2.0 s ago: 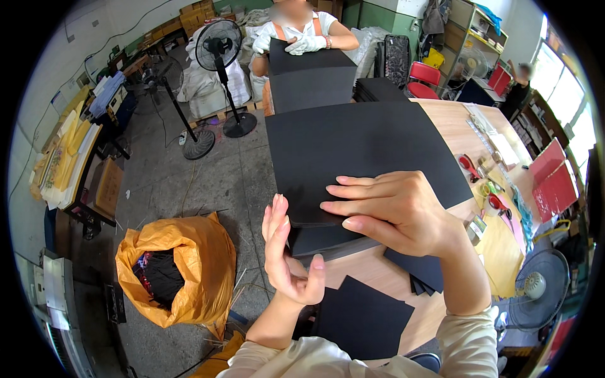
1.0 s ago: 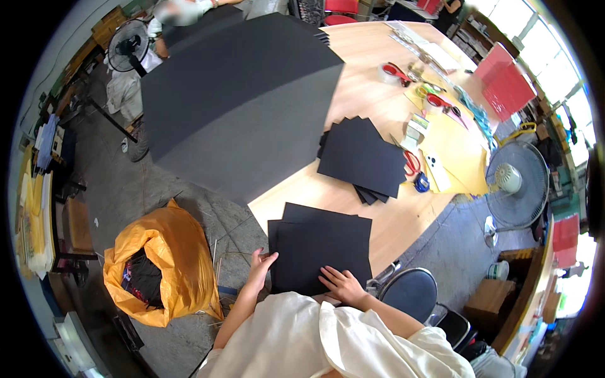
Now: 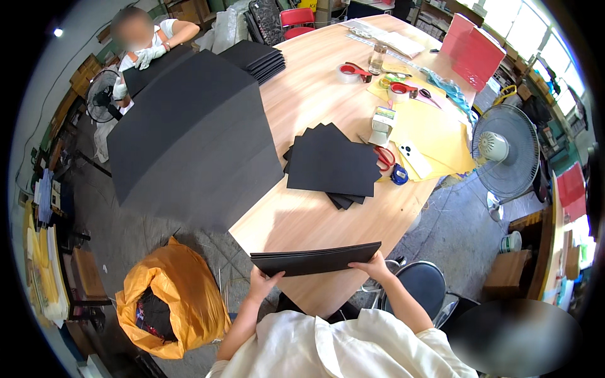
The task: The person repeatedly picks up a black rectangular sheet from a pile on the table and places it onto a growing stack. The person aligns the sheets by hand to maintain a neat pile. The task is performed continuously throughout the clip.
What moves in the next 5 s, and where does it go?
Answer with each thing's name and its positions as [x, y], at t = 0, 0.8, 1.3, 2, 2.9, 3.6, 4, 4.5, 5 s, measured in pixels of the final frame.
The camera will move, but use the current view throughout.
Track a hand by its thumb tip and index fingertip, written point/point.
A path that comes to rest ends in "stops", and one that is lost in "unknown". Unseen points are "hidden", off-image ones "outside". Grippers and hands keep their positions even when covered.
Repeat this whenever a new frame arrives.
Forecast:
bunch of black sheets: [317, 260] [347, 178] [337, 173] [333, 172] [340, 165] stops
left hand: [283, 273]/[274, 261] [280, 258]/[270, 245] [275, 271]/[266, 261] [268, 272]/[259, 264] [267, 274]/[259, 267] [252, 268]/[242, 262] [240, 265]/[229, 259] stops
right hand: [350, 264]/[352, 255] [381, 198]/[380, 193] [369, 181]/[367, 176] [366, 174]/[368, 163] [363, 179]/[372, 176] [363, 182]/[374, 183] [367, 182]/[379, 180] [369, 184]/[381, 183] [363, 189]/[374, 189]

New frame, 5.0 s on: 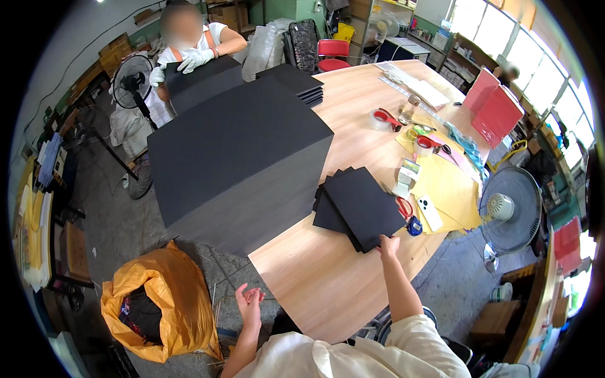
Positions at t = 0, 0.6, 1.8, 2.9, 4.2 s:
bunch of black sheets: [364, 207] [349, 227] stops
bunch of black sheets: hidden [207, 149] [192, 147] [190, 145] [198, 145]
left hand: [255, 291]/[245, 284] [184, 248]/[169, 226] [172, 243]/[156, 203] [171, 249]/[156, 207] unknown
right hand: [379, 234]/[388, 235] [268, 205]/[252, 186] [201, 196]/[196, 189] stops

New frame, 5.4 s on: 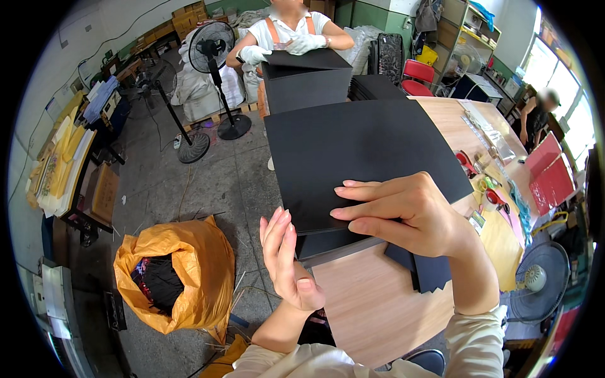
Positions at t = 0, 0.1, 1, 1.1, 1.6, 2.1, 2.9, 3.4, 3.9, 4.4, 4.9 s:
bunch of black sheets: [360, 161] [360, 161] [359, 161] [359, 161] [359, 161] [363, 162] [391, 299] [360, 322] stops

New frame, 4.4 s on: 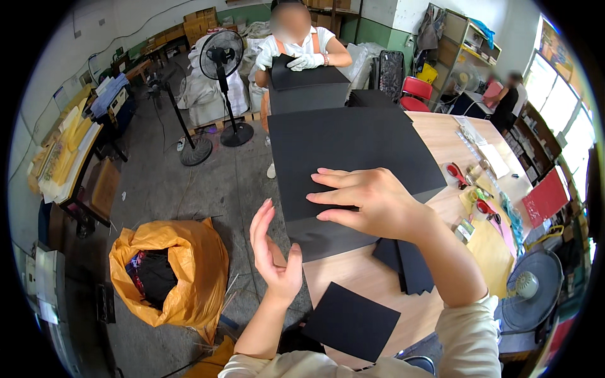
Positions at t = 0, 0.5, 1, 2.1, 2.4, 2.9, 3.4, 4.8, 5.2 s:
bunch of black sheets: [350, 159] [346, 154] [345, 153] [343, 149] [343, 147] [363, 159] [369, 308] [352, 317] [352, 317]
left hand: [295, 245]/[272, 208] [312, 236]/[281, 189] [312, 236]/[277, 191] [316, 234]/[279, 190] [317, 233]/[280, 190] [293, 204]/[297, 194] [285, 301]/[289, 293] [300, 241]/[275, 199] [311, 235]/[283, 187]
right hand: [326, 217]/[317, 197] [330, 202]/[322, 192] [332, 200]/[323, 192] [332, 199]/[321, 190] [332, 199]/[321, 190] [332, 208]/[328, 184] [366, 338]/[358, 328] [325, 210]/[318, 196] [327, 201]/[322, 195]

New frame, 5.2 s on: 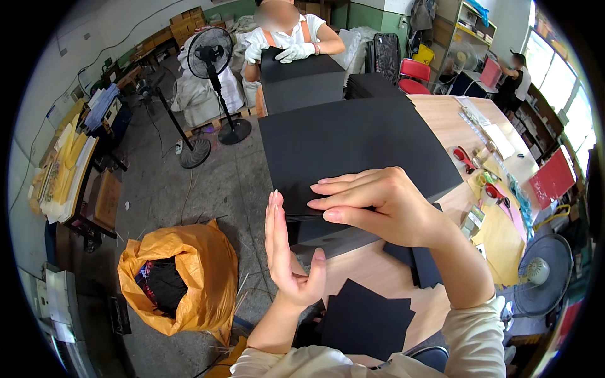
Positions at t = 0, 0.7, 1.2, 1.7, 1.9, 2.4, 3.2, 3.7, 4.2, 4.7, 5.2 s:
bunch of black sheets: [352, 154] [350, 155] [351, 156] [350, 155] [349, 156] [349, 155] [350, 155] [350, 157] [365, 197] [360, 323] [361, 318]

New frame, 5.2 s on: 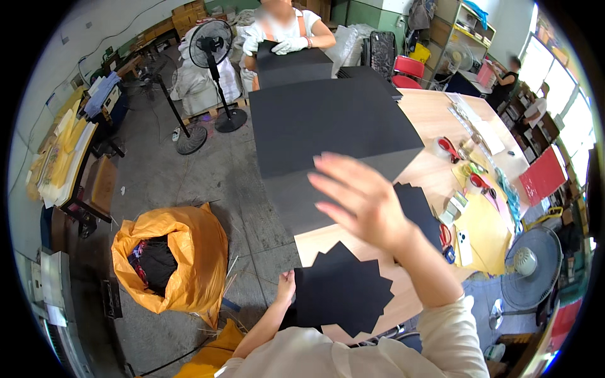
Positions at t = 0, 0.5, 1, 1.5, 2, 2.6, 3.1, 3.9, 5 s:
bunch of black sheets: [342, 295] [335, 282] [335, 282] [335, 282] [335, 282] [335, 282] [335, 282] [335, 282] hidden
bunch of black sheets: [331, 123] [331, 123] [323, 125] [321, 125] [321, 125] [320, 126] [320, 125] [321, 126] [333, 295]
left hand: [288, 269]/[288, 271] [236, 201]/[235, 171] [264, 190]/[250, 151] [265, 192]/[250, 151] [272, 194]/[250, 151] [272, 196]/[250, 152] [270, 199]/[252, 156] [264, 180]/[245, 151] [304, 292]/[298, 284]
right hand: [319, 211]/[313, 190] [290, 175]/[287, 161] [289, 159]/[286, 153] [292, 157]/[287, 151] stops

